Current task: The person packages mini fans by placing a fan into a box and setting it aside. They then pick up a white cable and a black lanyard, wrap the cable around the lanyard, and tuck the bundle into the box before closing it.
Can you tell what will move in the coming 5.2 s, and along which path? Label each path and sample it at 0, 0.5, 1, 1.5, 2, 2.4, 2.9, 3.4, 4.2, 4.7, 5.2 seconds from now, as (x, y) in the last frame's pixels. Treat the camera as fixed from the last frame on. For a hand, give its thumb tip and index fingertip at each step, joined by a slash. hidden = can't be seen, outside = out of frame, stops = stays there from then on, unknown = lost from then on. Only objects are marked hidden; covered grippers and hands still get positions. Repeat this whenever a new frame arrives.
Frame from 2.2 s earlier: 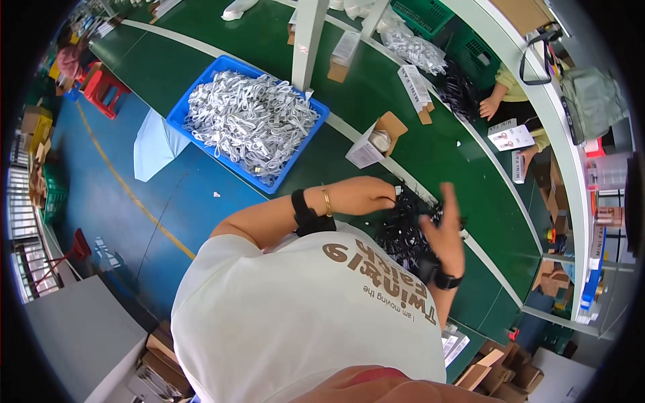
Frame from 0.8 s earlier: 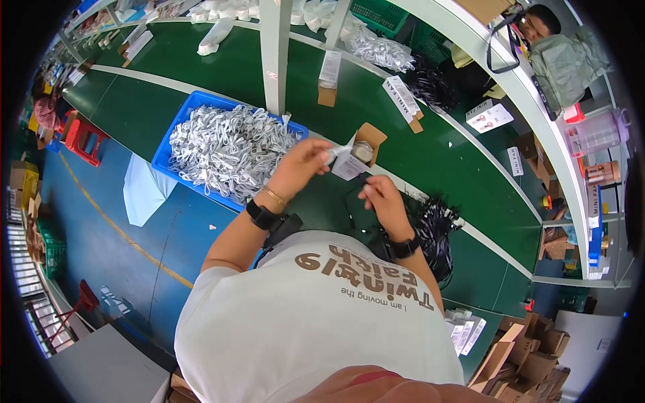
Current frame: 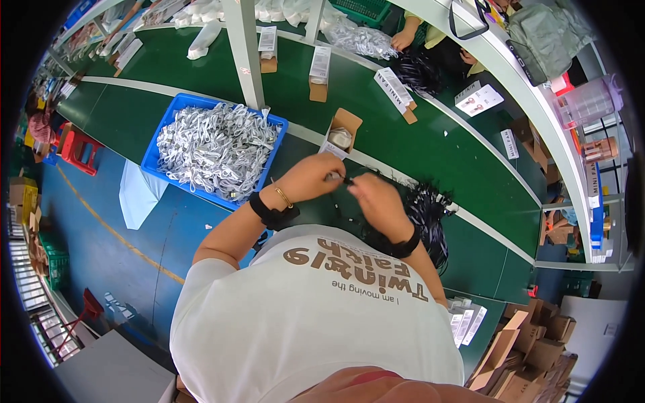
white mini fan box: (340, 136) (340, 136) (340, 136) (341, 142) (353, 147) (348, 147) (346, 154) (341, 159) (334, 160) (338, 156) (421, 239)
black lanyard: (348, 182) (355, 176) (348, 153) (348, 142) (353, 146) (346, 148) hidden hidden hidden hidden hidden
coiled white cable: (334, 176) (356, 182) (350, 161) (349, 143) (353, 142) hidden hidden hidden hidden hidden hidden
left hand: (343, 180)/(344, 176) (342, 178)/(343, 175) (341, 162)/(343, 159) (334, 150)/(333, 118) (342, 158)/(346, 127) (341, 159)/(343, 130) (332, 168)/(339, 140) (331, 168)/(336, 140) (328, 170)/(331, 140) (329, 164)/(338, 142) (361, 174)/(369, 161)
right hand: (354, 189)/(356, 185) (358, 168)/(359, 166) (350, 153)/(346, 144) (351, 147)/(349, 130) (358, 153)/(359, 141) (351, 149)/(351, 135) (364, 158)/(359, 154) (351, 162)/(350, 145) (340, 169)/(334, 152) (335, 173)/(344, 152) (426, 237)/(447, 230)

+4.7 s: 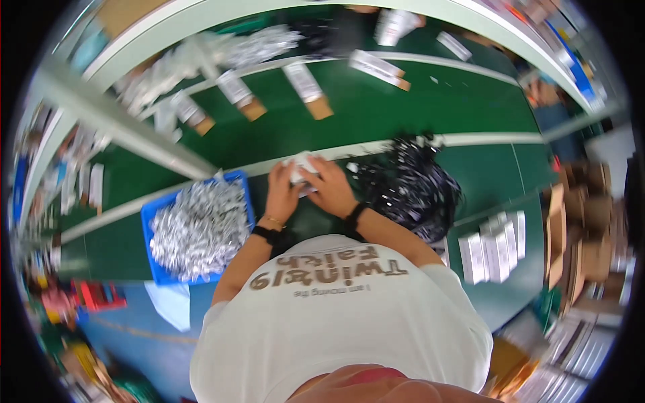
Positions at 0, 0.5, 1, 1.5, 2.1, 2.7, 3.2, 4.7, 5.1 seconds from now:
white mini fan box: (301, 170) (427, 190) hidden hidden hidden hidden hidden hidden hidden
white mini fan box: (378, 70) (378, 70) (378, 70) hidden hidden hidden hidden hidden (328, 120)
white mini fan box: (306, 88) (306, 88) (306, 88) hidden hidden hidden hidden hidden (306, 119)
white mini fan box: (240, 94) (240, 94) (240, 94) hidden hidden hidden hidden hidden (284, 120)
white mini fan box: (192, 113) (192, 113) (192, 113) hidden hidden hidden hidden hidden (265, 119)
left hand: (297, 184)/(291, 162) (331, 175)/(329, 157) (281, 163)/(274, 153) (226, 116)/(219, 111) (249, 115)/(244, 108) (283, 132)/(279, 124) (269, 141)/(263, 134) (297, 69)/(289, 60) (269, 110)/(259, 100)
right hand: (308, 190)/(301, 168) (425, 189)/(440, 170) (451, 185)/(457, 172) (369, 79)/(371, 67) (344, 83)/(345, 69) (324, 96)/(324, 80) (309, 115)/(306, 96) (342, 118)/(339, 118) (325, 134)/(327, 127)

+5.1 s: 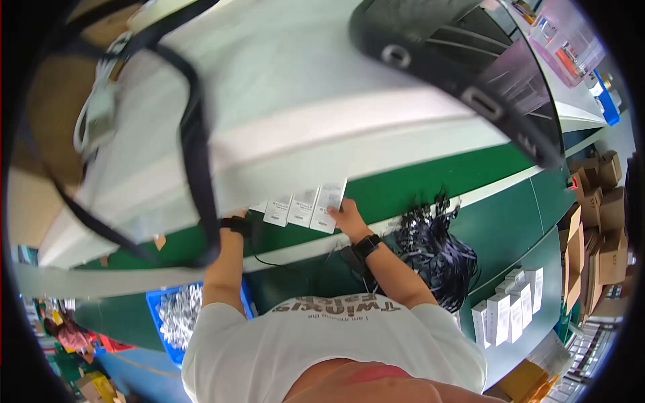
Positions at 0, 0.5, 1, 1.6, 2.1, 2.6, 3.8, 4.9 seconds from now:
white mini fan box: (328, 205) (321, 253) (333, 255) stops
white mini fan box: (301, 207) (292, 259) (304, 261) stops
white mini fan box: (277, 209) (266, 267) (275, 267) stops
white mini fan box: (257, 206) (237, 269) (250, 278) stops
black lanyard: hidden hidden hidden (415, 288) (457, 321) (378, 296) (336, 299) (317, 307)
coiled white cable: hidden hidden hidden hidden hidden hidden (275, 309) (308, 308)
left hand: (262, 183)/(251, 169) (271, 281)/(237, 265) (279, 287)/(259, 274) (375, 293)/(379, 280) (356, 330)/(365, 320) (321, 332)/(321, 330) (268, 315)/(267, 308) (315, 322)/(309, 320)
right hand: (327, 212)/(329, 200) (332, 263)/(333, 234) (365, 249)/(368, 233) (421, 280)/(418, 280) (539, 294)/(544, 289) (435, 263)/(443, 235) (342, 304)/(338, 298) (323, 313)/(308, 295)

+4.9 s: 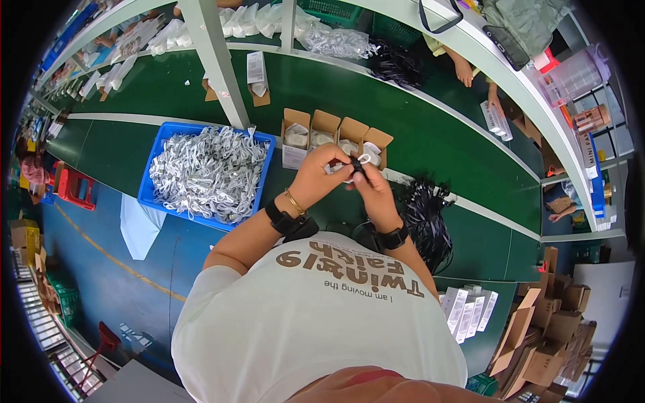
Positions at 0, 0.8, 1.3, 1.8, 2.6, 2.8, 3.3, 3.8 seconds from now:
white mini fan box: (373, 152) (377, 169) (385, 181) (375, 174) (357, 197) (357, 194) (355, 195) (374, 197)
black lanyard: (357, 166) (372, 180) (383, 188) hidden hidden hidden hidden hidden
coiled white cable: (349, 164) (370, 179) (380, 193) hidden hidden hidden hidden hidden
left hand: (350, 176)/(347, 171) (365, 192)/(371, 163) (377, 196)/(379, 163) (371, 194)/(367, 161) (350, 203)/(359, 177) (349, 201)/(358, 175) (346, 202)/(355, 176) (357, 206)/(369, 186)
right hand: (355, 177)/(350, 160) (374, 187)/(375, 176) (382, 191)/(384, 185) (372, 195)/(372, 182) (372, 203)/(369, 187) (360, 208)/(361, 190) (359, 209)/(354, 192) (362, 207)/(381, 189)

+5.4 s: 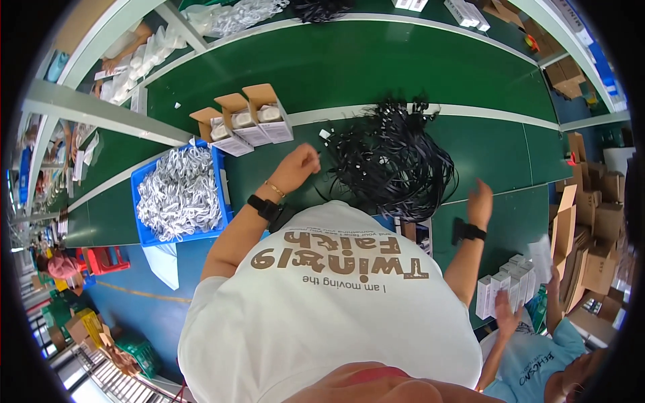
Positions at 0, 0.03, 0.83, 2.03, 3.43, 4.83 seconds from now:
black lanyard: hidden hidden (327, 98) (287, 164) (291, 178) (295, 173)
coiled white cable: hidden hidden hidden (225, 149) hidden (303, 176)
left hand: (314, 162)/(314, 160) (316, 158)/(317, 153) (330, 165)/(331, 128) (225, 153)/(231, 155) (282, 180)/(287, 174) (285, 169)/(281, 166)
right hand: (472, 190)/(477, 178) (458, 180)/(462, 167) (257, 48)/outside (295, 135)/(289, 149) (293, 186)/(301, 176) (294, 164)/(292, 158)

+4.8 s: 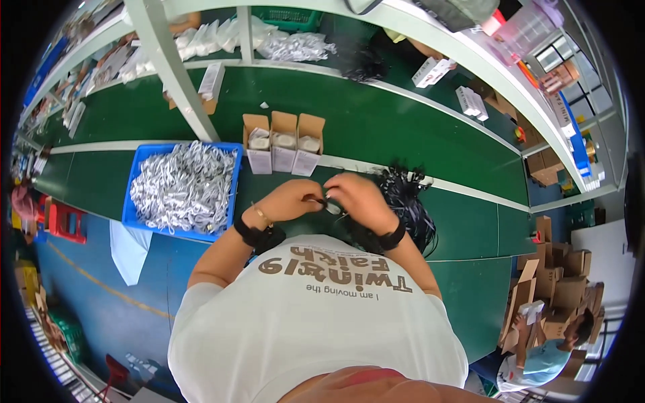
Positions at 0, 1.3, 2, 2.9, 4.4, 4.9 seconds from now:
white mini fan box: (307, 146) (324, 158) (323, 171) (320, 170) (321, 181) (324, 177)
black lanyard: (326, 201) hidden (315, 178) hidden hidden hidden
coiled white cable: (333, 207) (316, 168) (317, 174) hidden hidden hidden
left hand: (316, 196)/(314, 192) (309, 182)/(312, 152) (313, 189)/(312, 161) (318, 189)/(313, 157) (319, 193)/(314, 161) (320, 186)/(323, 159)
right hand: (330, 193)/(329, 188) (327, 177)/(324, 172) (326, 190)/(323, 183) (312, 187)/(318, 183) (326, 191)/(319, 174) (325, 193)/(324, 170)

